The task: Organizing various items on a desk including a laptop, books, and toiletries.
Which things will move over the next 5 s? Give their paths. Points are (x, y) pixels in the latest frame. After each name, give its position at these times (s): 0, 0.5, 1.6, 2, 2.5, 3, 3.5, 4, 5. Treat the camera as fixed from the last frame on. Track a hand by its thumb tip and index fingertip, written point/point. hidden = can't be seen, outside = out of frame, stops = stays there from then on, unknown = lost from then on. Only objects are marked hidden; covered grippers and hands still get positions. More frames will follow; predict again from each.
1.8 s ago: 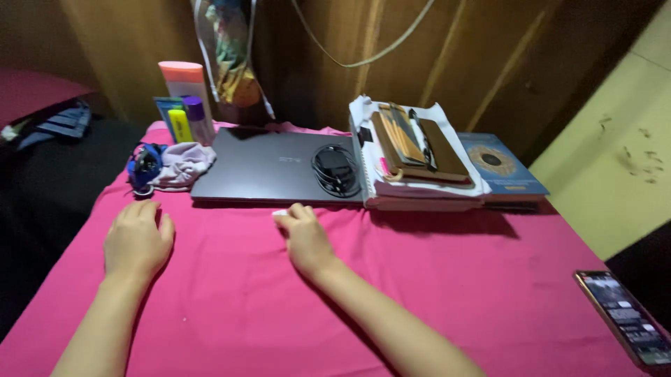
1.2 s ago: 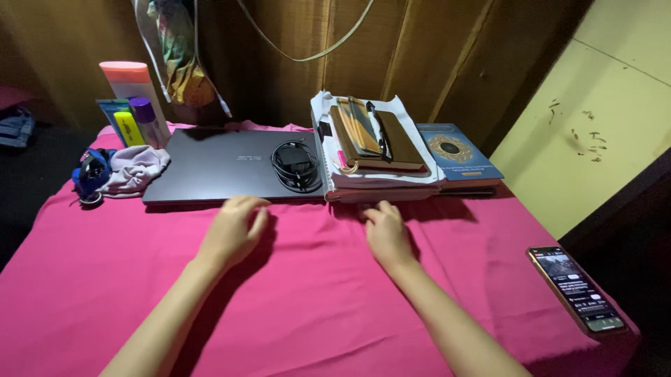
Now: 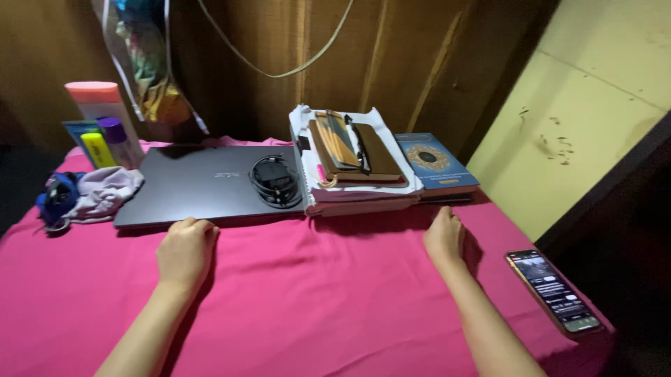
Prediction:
left hand: (217, 230)/(211, 231) (220, 228)/(214, 229) (214, 229)/(210, 228) (211, 228)/(208, 227) (224, 223)/(220, 224) (245, 247)/(248, 227) (264, 245)/(268, 235) (231, 248)/(234, 226) (167, 229)/(162, 232)
right hand: (432, 228)/(441, 214) (421, 224)/(424, 218) (438, 223)/(442, 211) (439, 223)/(449, 211) (409, 201)/(404, 198) (368, 236)/(352, 227) (359, 240)/(339, 229) (388, 230)/(376, 222) (448, 213)/(436, 211)

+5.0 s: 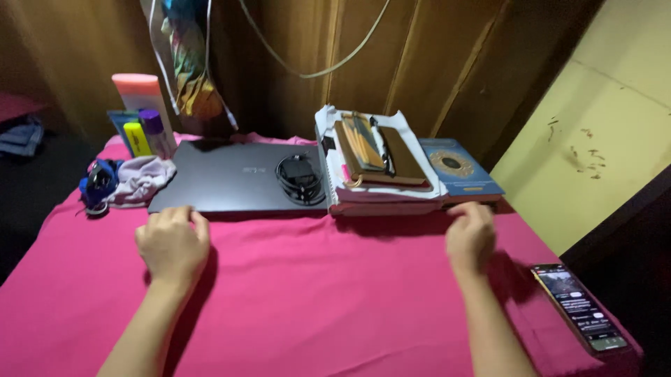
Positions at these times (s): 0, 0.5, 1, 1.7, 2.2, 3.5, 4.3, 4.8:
crumpled white tissue: hidden (312, 248) (326, 240) stops
bunch of combs and pens: (367, 145) (367, 145) (353, 132) (264, 151) (223, 254) (240, 264) stops
brown hardcover notebook: (394, 156) (394, 156) (394, 156) (394, 156) (394, 156) (377, 155) (424, 205) (430, 274)
left hand: (195, 213)/(189, 215) (311, 173)/(307, 176) (326, 165)/(322, 169) (291, 161)/(290, 173) (223, 278)/(226, 262) (356, 162)/(340, 162) (407, 210)/(400, 209) (401, 269)/(396, 281)
right hand: (468, 216)/(456, 213) (309, 261)/(317, 252) (341, 144)/(361, 133) (292, 196)/(288, 176) (254, 194)/(252, 194) (395, 148)/(405, 156) (442, 177)/(436, 188) (450, 239)/(448, 254)

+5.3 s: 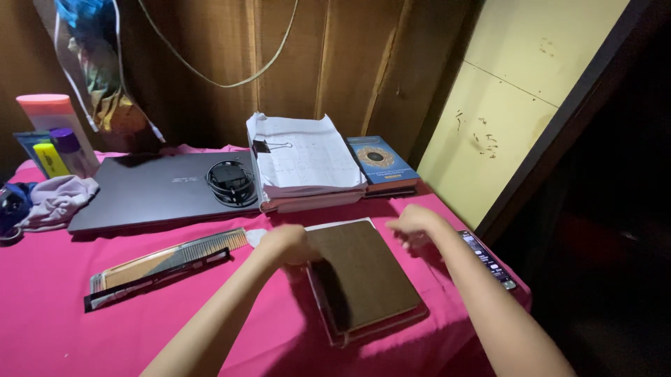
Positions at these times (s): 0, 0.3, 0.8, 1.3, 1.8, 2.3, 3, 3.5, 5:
brown hardcover notebook: (363, 276) (358, 281) (360, 280) (359, 274) (325, 162) (296, 140) (313, 154) stops
blue book with gold ornament: (380, 160) (380, 160) (380, 160) (380, 160) (380, 160) (380, 160) (373, 163) (374, 162) (309, 131)
left hand: (327, 264)/(321, 254) (336, 224)/(320, 239) (323, 263)/(299, 266) (326, 250)/(320, 262) (292, 142)/(273, 151) (282, 142)/(255, 136) (379, 191)/(365, 168) (378, 194)/(364, 168) (284, 131)/(272, 147)
right hand: (385, 227)/(396, 238) (397, 202)/(399, 212) (364, 245)/(392, 262) (371, 238)/(376, 252) (349, 133)/(346, 145) (307, 138)/(313, 131) (395, 176)/(405, 190) (387, 172)/(386, 186) (334, 137)/(334, 147)

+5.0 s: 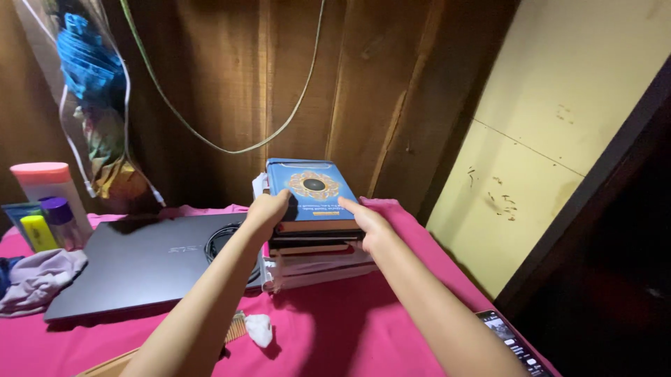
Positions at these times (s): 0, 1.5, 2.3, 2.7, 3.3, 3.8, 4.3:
brown hardcover notebook: (315, 248) (306, 249) (306, 252) (306, 255) (339, 255) (386, 251) (393, 253)
blue book with gold ornament: (312, 193) (301, 197) (303, 199) (305, 203) (334, 202) (380, 203) (385, 204)
stack of white papers and notebooks: (317, 266) (311, 268) (317, 268) (318, 272) (347, 271) (392, 267) (397, 268)
left hand: (287, 192)/(275, 207) (274, 206)/(278, 223) (273, 208)/(271, 222) (274, 214)/(280, 233) (308, 215)/(301, 234) (358, 213)/(339, 233) (368, 214)/(345, 233)
right hand: (339, 199)/(340, 208) (366, 222)/(360, 229) (365, 208)/(352, 233) (361, 217)/(351, 229) (388, 232)/(380, 237) (420, 243)/(408, 247) (427, 249)/(416, 253)

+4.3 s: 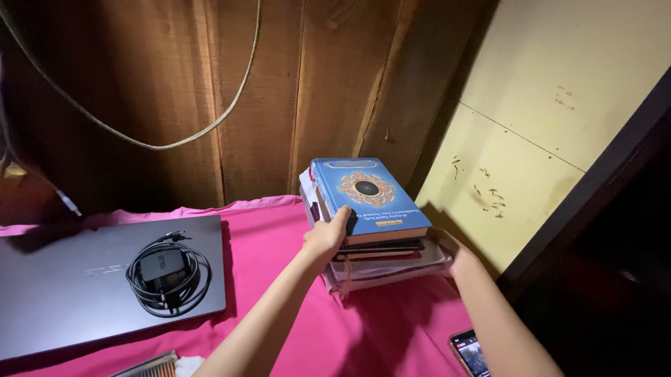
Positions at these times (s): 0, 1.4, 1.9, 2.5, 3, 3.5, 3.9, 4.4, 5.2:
gray ASUS laptop: (100, 283) (100, 283) (127, 270) (136, 265) (168, 258) (181, 284) (191, 315) (202, 350) outside
black charger with coiled cable: (168, 275) (168, 275) (168, 275) (175, 266) (217, 263) (248, 291) (267, 318) (286, 365) outside
left hand: (348, 208)/(323, 227) (155, 227)/(164, 229) outside (29, 322)/outside (58, 294)/(42, 316) (29, 274)/(68, 305) (27, 288)/(62, 310) (61, 330)/(59, 332) outside
right hand: (416, 243)/(404, 248) (246, 224)/(246, 240) (234, 240)/(228, 252) (250, 227)/(259, 238) (281, 232)/(286, 237) (292, 251)/(285, 253) (303, 273)/(293, 277) (298, 291)/(294, 305) (342, 302)/(357, 323)

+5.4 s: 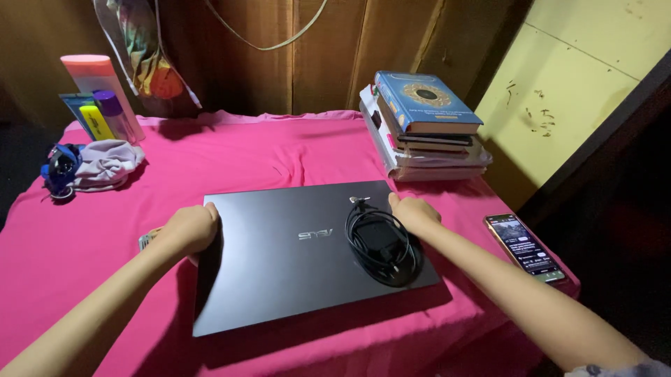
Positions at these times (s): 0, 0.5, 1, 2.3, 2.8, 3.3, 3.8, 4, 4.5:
gray ASUS laptop: (310, 249) (310, 247) (309, 248) (313, 271) (343, 281) (341, 274) (328, 278) (326, 280) (329, 270)
black charger with coiled cable: (382, 243) (378, 244) (379, 242) (385, 262) (420, 270) (417, 267) (403, 269) (400, 272) (404, 276)
left hand: (206, 219)/(202, 219) (208, 206)/(199, 217) (213, 206)/(198, 218) (211, 222)/(208, 228) (237, 228)/(235, 232) (245, 220)/(258, 202) (233, 225)/(223, 226) (231, 230)/(218, 225) (221, 138)/(212, 132)
right hand: (394, 193)/(403, 216) (388, 192)/(405, 205) (386, 194)/(406, 203) (389, 202)/(407, 215) (417, 209)/(435, 221) (419, 208)/(437, 221) (403, 211)/(423, 220) (398, 214)/(415, 236) (333, 132)/(343, 143)

